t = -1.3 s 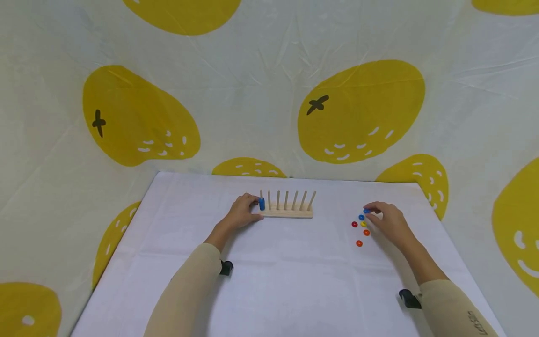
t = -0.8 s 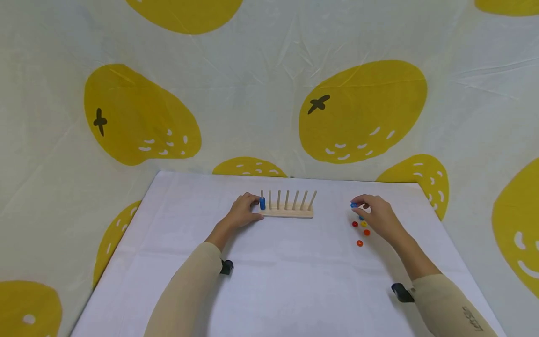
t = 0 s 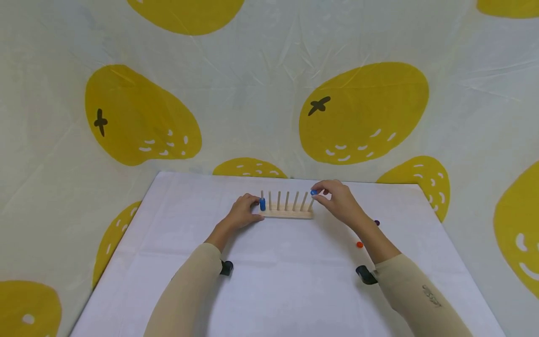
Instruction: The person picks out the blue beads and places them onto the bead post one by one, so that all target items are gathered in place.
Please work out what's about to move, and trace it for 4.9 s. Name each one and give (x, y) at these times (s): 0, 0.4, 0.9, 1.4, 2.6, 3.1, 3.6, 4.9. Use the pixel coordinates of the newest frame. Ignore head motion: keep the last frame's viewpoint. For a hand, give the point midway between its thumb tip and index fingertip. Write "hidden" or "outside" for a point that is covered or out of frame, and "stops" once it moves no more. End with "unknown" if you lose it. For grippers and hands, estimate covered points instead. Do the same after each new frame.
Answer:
blue bead: (314, 192) (292, 188) (277, 187) (268, 186) (262, 190) (263, 198) stops
right hand: (318, 195) (296, 190) (281, 189) (271, 189) (266, 192) (266, 192) (266, 191) (328, 188)

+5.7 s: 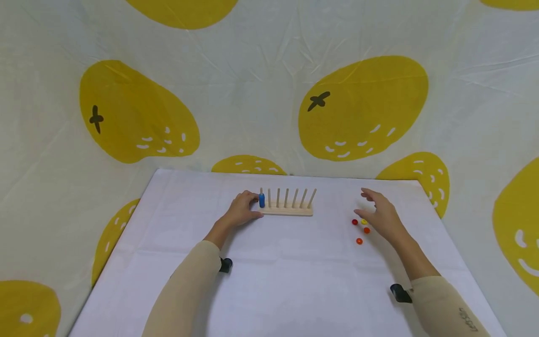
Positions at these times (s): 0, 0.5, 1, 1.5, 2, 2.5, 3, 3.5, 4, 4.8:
blue bead: (361, 215) (361, 215) (362, 215) (362, 214) (363, 211) (358, 204) (342, 197) (324, 187) (302, 184) (275, 185)
right hand: (364, 201) (366, 213) (366, 218) (367, 218) (367, 215) (362, 207) (347, 198) (327, 189) (306, 186) (278, 188)

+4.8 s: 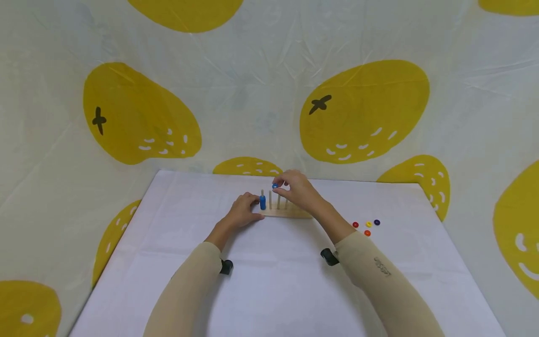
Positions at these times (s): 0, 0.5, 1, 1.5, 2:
blue bead: (275, 185) (265, 186) (262, 188) (262, 189) (263, 196)
right hand: (278, 189) (269, 189) stops

